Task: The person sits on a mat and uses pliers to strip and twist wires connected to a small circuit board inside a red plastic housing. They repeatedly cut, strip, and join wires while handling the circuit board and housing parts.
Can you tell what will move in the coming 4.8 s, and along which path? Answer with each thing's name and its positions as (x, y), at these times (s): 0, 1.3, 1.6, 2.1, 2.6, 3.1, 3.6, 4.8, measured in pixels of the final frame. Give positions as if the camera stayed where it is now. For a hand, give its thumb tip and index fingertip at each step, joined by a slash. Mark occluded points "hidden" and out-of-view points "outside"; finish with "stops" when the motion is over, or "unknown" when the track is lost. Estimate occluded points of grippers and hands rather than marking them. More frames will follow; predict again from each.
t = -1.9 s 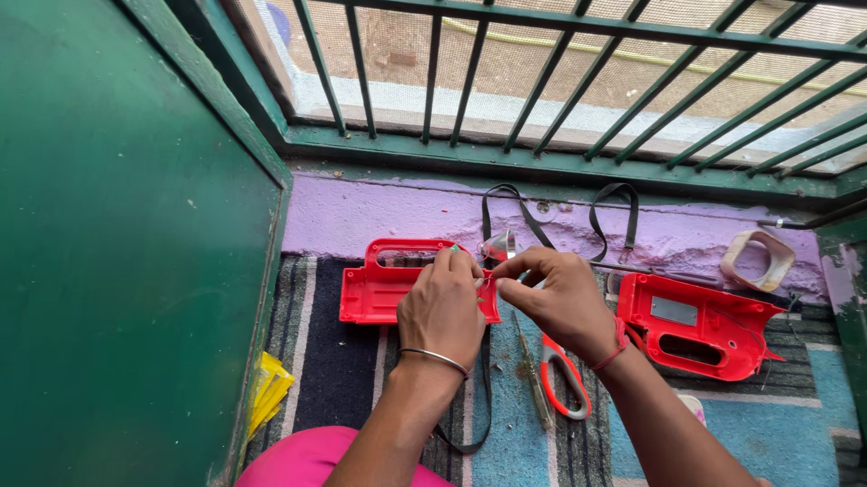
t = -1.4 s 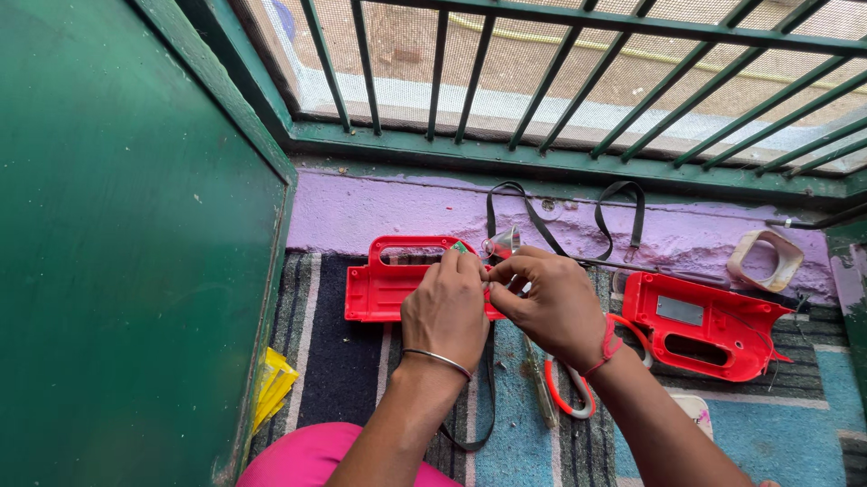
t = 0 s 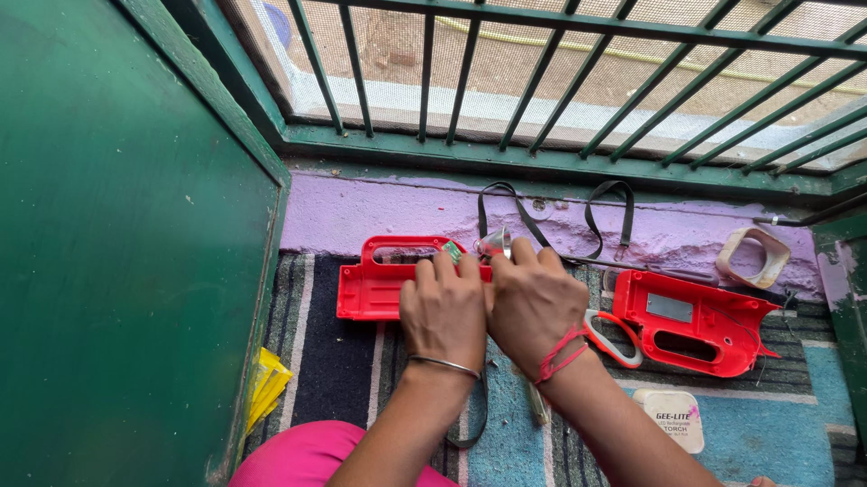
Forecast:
orange-handled scissors: (596, 331) (596, 331) (596, 331) (596, 331) (596, 331) (577, 354) (606, 344) (595, 324)
left hand: (473, 278)/(461, 270) (475, 282)/(470, 275) (501, 285)/(491, 263) (630, 376)/(633, 374) (542, 319)/(541, 309) (490, 283)/(474, 270) (417, 278)/(416, 262) (438, 405)/(421, 352)
right hand: (496, 284)/(500, 276) (551, 276)/(563, 291) (560, 299)/(562, 296) (647, 378)/(638, 376) (602, 367)/(608, 350) (553, 372)/(581, 314) (550, 358)/(564, 312) (549, 350)/(569, 301)

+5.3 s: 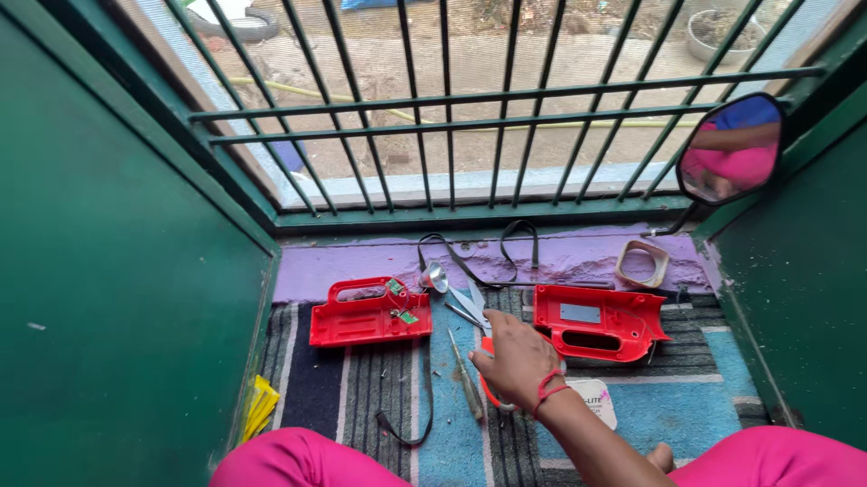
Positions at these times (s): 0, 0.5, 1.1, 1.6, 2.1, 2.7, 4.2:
orange-handled scissors: (485, 329) (470, 348) (470, 348) (470, 348) (470, 348) (470, 348) (501, 354)
black battery pack: hidden (440, 345) (427, 390) (418, 422) (412, 420) (403, 429) (403, 429)
thin red and black battery wires: hidden hidden (450, 351) (469, 372) (462, 372) (455, 330) (435, 333)
left hand: (286, 424)/(292, 395) (459, 370)/(434, 313) (450, 381)/(429, 336) (438, 388)/(435, 364) (442, 386)/(442, 355) (448, 336)/(451, 329) (439, 324)/(418, 312)
right hand: (473, 354)/(488, 310) (460, 334)/(448, 325) (485, 327)/(478, 307) (474, 326)/(467, 314) (473, 324)/(470, 316) (471, 339)/(474, 332) (501, 368)/(506, 355)

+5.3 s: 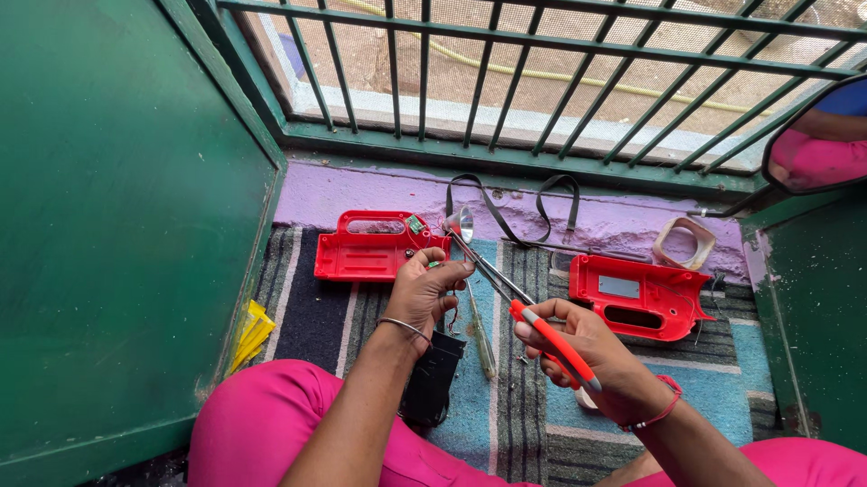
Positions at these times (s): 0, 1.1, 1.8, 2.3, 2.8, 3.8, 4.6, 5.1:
orange-handled scissors: (526, 314) (521, 319) (507, 309) (512, 319) (520, 313) (515, 314) (528, 308) (528, 308)
thin red and black battery wires: (461, 284) (464, 283) (456, 291) (458, 276) (471, 273) (469, 271) (509, 310) (513, 310)
left hand: (468, 265)/(444, 251) (467, 264)/(443, 255) (451, 267)/(435, 262) (464, 265)/(435, 253) (471, 271)/(451, 258) (466, 268)/(444, 254) (504, 310)/(487, 285) (516, 309)/(506, 294)
right hand: (525, 326)/(523, 324) (513, 331)/(517, 318) (503, 342)/(516, 306) (504, 335)/(513, 317) (521, 319)/(521, 334) (513, 324)/(517, 320) (516, 323)/(518, 309) (515, 310)/(530, 311)

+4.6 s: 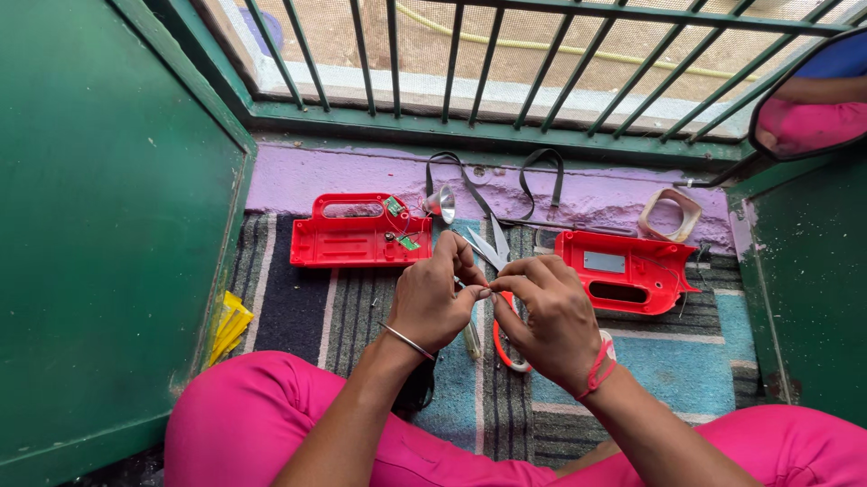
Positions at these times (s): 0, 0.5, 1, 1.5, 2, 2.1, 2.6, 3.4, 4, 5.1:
thin red and black battery wires: (488, 288) (492, 288) (485, 280) (478, 272) (495, 278) (496, 278) (493, 285) (497, 282) (499, 279) (464, 250)
left hand: (483, 288)/(464, 263) (495, 287)/(484, 273) (473, 283)/(471, 277) (471, 274)/(456, 258) (485, 279)/(487, 272) (487, 279)/(487, 274) (483, 280)/(480, 279) (499, 289)/(487, 281) (501, 285)/(488, 281) (465, 260)/(467, 259)
right hand: (494, 301)/(496, 287) (494, 288)/(509, 288) (529, 268)/(533, 270) (501, 279)/(498, 267) (508, 283)/(512, 277) (505, 285)/(512, 280) (502, 294)/(509, 289) (506, 283)/(510, 281) (505, 282)/(512, 280) (502, 324)/(537, 269)

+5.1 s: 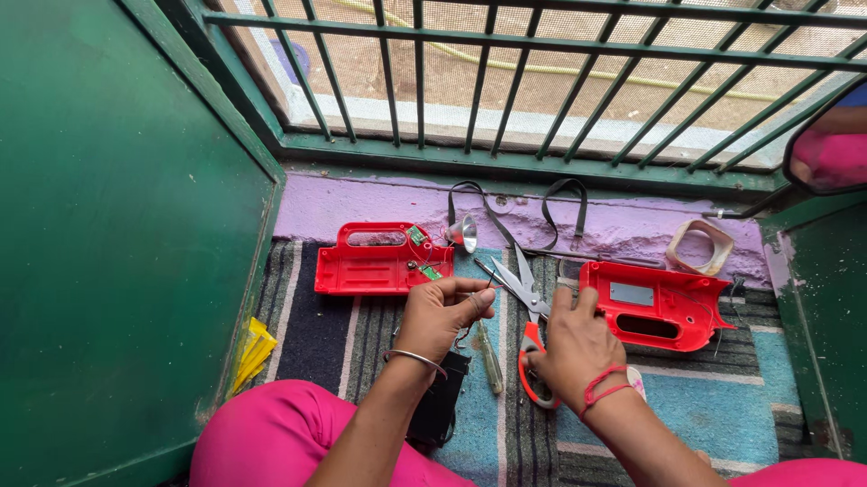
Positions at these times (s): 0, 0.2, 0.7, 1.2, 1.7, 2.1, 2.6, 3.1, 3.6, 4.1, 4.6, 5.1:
orange-handled scissors: (535, 318) (536, 319) (558, 316) (539, 326) (540, 326) (537, 326) (531, 331) (537, 329) (526, 329) (528, 326) (523, 329) (541, 307)
thin red and black battery wires: (489, 283) (488, 286) (477, 275) (479, 280) (480, 282) (480, 280) (461, 320) (463, 321) (459, 328) (461, 324) (460, 329) (457, 286)
left hand: (490, 294)/(492, 292) (490, 294)/(490, 291) (479, 284)/(481, 280) (478, 284)/(482, 280) (479, 286)/(480, 285) (477, 281)/(480, 280) (475, 296)/(481, 293) (476, 290)/(479, 291) (475, 302)/(483, 301) (475, 298)/(478, 295) (477, 301)/(484, 301) (461, 282)/(461, 288)
right hand: (527, 359)/(564, 304) (536, 366)/(566, 316) (544, 344)/(558, 309) (523, 362)/(549, 311) (529, 355)/(540, 326) (526, 358)/(538, 323) (519, 378)/(538, 312) (522, 366)/(542, 322) (516, 378)/(541, 310) (516, 371)/(541, 311) (513, 378)/(536, 301) (527, 345)/(552, 295)

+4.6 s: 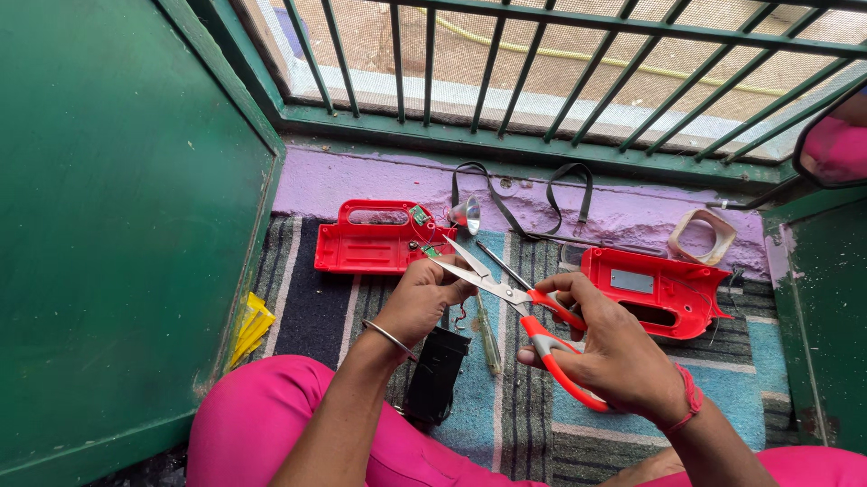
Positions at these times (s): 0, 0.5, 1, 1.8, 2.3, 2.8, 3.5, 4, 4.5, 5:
orange-handled scissors: (531, 307) (549, 286) (529, 283) (529, 283) (529, 283) (529, 283) (529, 283) (529, 297) (584, 271) (542, 284)
thin red and black battery wires: (462, 308) (459, 265) (498, 288) (517, 301) (518, 304) (519, 302) (498, 283) (486, 285) (499, 283) (509, 311)
left hand: (480, 280)/(486, 281) (464, 261)/(464, 267) (488, 281)/(482, 282) (518, 304)/(505, 292) (514, 301)/(494, 298) (509, 302)/(492, 296) (492, 287)/(494, 279) (488, 290)/(488, 276) (494, 292)/(475, 267) (506, 313)/(483, 279)
right hand: (515, 358)/(541, 282) (530, 326)/(556, 277) (521, 303)/(522, 272) (518, 303)/(532, 300) (519, 306)/(530, 304) (520, 308)/(531, 304) (531, 306)/(547, 298) (509, 337)/(570, 295) (562, 294)/(568, 259) (526, 303)/(531, 273)

